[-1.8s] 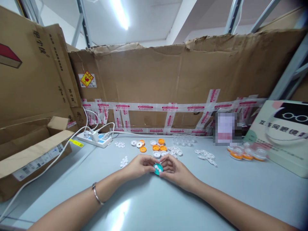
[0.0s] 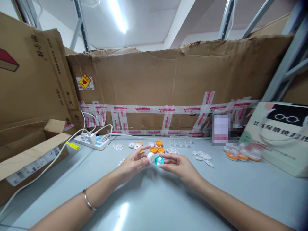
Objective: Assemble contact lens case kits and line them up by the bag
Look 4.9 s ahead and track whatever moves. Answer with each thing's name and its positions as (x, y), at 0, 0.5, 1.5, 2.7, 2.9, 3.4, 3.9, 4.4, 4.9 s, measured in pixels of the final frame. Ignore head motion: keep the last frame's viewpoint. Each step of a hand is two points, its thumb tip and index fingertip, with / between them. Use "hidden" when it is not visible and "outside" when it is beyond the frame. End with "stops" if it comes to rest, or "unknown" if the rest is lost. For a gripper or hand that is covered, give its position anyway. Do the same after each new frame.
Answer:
teal lens case cap: (159, 161) (158, 161) (156, 164) (152, 180) stops
white round housing: (151, 157) (152, 159) (153, 164) (151, 175) stops
white lens holder stem: hidden hidden hidden hidden (195, 155) (160, 156) (149, 156) (150, 159) (152, 163)
left hand: (150, 159)/(151, 148) (153, 164)/(155, 156) (154, 168)/(155, 164) (151, 182)/(156, 176) (152, 183)/(156, 173) (156, 168)/(155, 158) (148, 158)/(149, 156) (148, 162)/(150, 158) (150, 165)/(152, 161)
right hand: (159, 166)/(158, 156) (159, 167)/(157, 158) (156, 169)/(154, 159) (199, 160)/(196, 159) (198, 157)/(197, 159) (162, 154)/(164, 154) (171, 158)/(171, 158) (170, 159)/(172, 161) (169, 155)/(173, 154)

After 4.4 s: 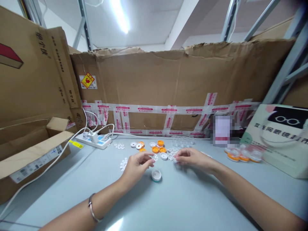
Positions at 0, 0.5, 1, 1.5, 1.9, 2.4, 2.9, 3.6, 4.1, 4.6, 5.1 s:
white lens holder stem: (155, 157) (157, 161) (158, 160) (158, 161) (158, 164) (159, 164) (159, 164) (160, 161) (161, 162) (158, 159) (158, 160)
white lens basket cover: (175, 158) (176, 155) (164, 156) (162, 161) (162, 164) (161, 164) (161, 164) (162, 161) (163, 162) (161, 159) (161, 160)
left hand: (154, 160)/(155, 157) (155, 164)/(157, 160) (157, 163)/(158, 158) (159, 164)/(158, 160) (160, 167)/(159, 160) (159, 164)/(157, 160) (160, 163)/(159, 162) (155, 163)/(160, 165) (157, 165)/(161, 165) (153, 161)/(156, 162) (153, 161)/(156, 162)
right hand: (175, 158)/(176, 160) (173, 155)/(177, 153) (165, 159)/(162, 154) (162, 165)/(158, 160) (161, 167)/(162, 165) (159, 166)/(160, 164) (165, 167)/(163, 170) (164, 163)/(162, 158) (163, 161)/(164, 161) (173, 160)/(175, 158) (171, 154)/(173, 154)

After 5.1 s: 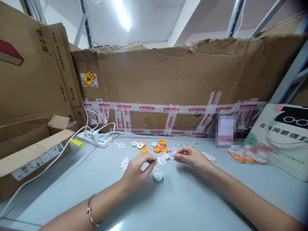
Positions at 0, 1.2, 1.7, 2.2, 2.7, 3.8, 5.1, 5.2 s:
teal lens case cap: (158, 178) (158, 178) (158, 178) (158, 178) (158, 178) (158, 179) (157, 171) (157, 171)
white round housing: (158, 175) (158, 175) (158, 175) (158, 175) (158, 175) (158, 175) (156, 168) (157, 168)
white lens holder stem: (160, 160) (162, 163) (162, 165) (163, 164) (164, 166) (158, 173) (156, 163) (156, 163)
white lens basket cover: (174, 156) (164, 162) (165, 166) (165, 164) (166, 166) hidden hidden hidden
left hand: (155, 162)/(158, 163) (157, 165)/(160, 166) (158, 167)/(162, 169) (158, 167)/(162, 169) (158, 168)/(163, 170) (158, 182)/(157, 176) (161, 176)/(160, 169) (163, 175)/(160, 168)
right hand: (174, 155)/(175, 154) (164, 165)/(162, 159) (163, 169)/(165, 164) (164, 166)/(163, 161) (164, 168)/(165, 162) (161, 173)/(154, 174) (197, 135)/(196, 133) (197, 138)/(196, 134)

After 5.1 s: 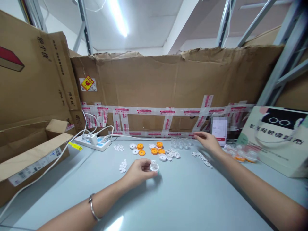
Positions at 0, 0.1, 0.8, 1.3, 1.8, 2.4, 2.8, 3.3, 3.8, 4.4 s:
white lens holder stem: (154, 163) (154, 163) (155, 159) (154, 158) (153, 160) (156, 157) (156, 157) (155, 157) hidden hidden
clear plastic cup: (191, 144) (191, 144) (160, 146) (155, 153) (154, 156) (155, 155) (155, 157) (155, 155) (155, 157) (156, 158)
left hand: (159, 175)/(157, 169) (160, 174)/(158, 168) (159, 167)/(160, 162) (157, 166)/(153, 159) (158, 166)/(155, 161) (157, 163)/(158, 160) (158, 164)/(157, 161) (155, 163)/(159, 161) (156, 165)/(159, 161) (158, 165)/(158, 161)
right hand: (192, 136)/(191, 135) (192, 139)/(191, 136) (164, 146)/(161, 140) (155, 158)/(151, 152) (155, 160)/(152, 156) (160, 150)/(155, 150) (155, 154)/(158, 155) (159, 151)/(156, 151) (157, 155)/(161, 155) (158, 155)/(162, 156)

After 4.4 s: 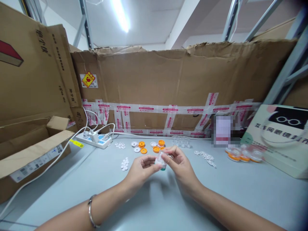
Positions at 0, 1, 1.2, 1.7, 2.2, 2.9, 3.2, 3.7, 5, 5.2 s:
teal lens case cap: (163, 168) (161, 169) (160, 168) (161, 166) (159, 169) (217, 141) (220, 148) (225, 153) (231, 152) (231, 152)
clear plastic cup: (161, 157) (159, 158) (159, 157) (161, 155) (162, 159) (218, 136) (221, 142) hidden (232, 147) (232, 147)
left hand: (163, 164)/(162, 160) (165, 166)/(162, 162) (164, 165)/(162, 162) (160, 162)/(163, 160) (164, 167)/(162, 162) (161, 163)/(159, 159) (158, 162)/(158, 159) (139, 149)/(142, 147) (148, 159)/(150, 160) (136, 150)/(140, 152)
right hand: (163, 154)/(167, 155) (160, 156)/(163, 155) (161, 156)/(162, 155) (170, 148)/(163, 149) (161, 160)/(158, 153) (213, 140)/(212, 135) (219, 145)/(219, 143) (219, 140)/(222, 141) (171, 167)/(174, 173) (171, 166)/(173, 173)

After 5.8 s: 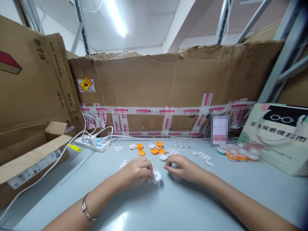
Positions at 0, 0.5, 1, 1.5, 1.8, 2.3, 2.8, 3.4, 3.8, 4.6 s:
white round housing: (156, 176) (156, 179) (152, 173) (153, 174) (152, 174) (153, 173) (152, 174) stops
tiny white gear: hidden hidden hidden (114, 159) (127, 160) (153, 170) (152, 171) stops
left hand: (150, 175)/(155, 181) (152, 181)/(155, 186) (106, 160)/(109, 163) (108, 164)/(111, 167) (129, 162)/(131, 165) (151, 172)/(150, 174) (148, 173)/(154, 175) (148, 175)/(153, 179) (144, 170)/(149, 173) (122, 160)/(126, 162)
right hand: (166, 167)/(168, 173) (156, 188)/(155, 177) (154, 179)/(150, 170) (154, 181)/(151, 169) (154, 179)/(151, 173) (151, 178)/(149, 172) (153, 177)/(150, 172) (153, 177)/(150, 178) (153, 177)/(151, 179) (153, 177)/(150, 172)

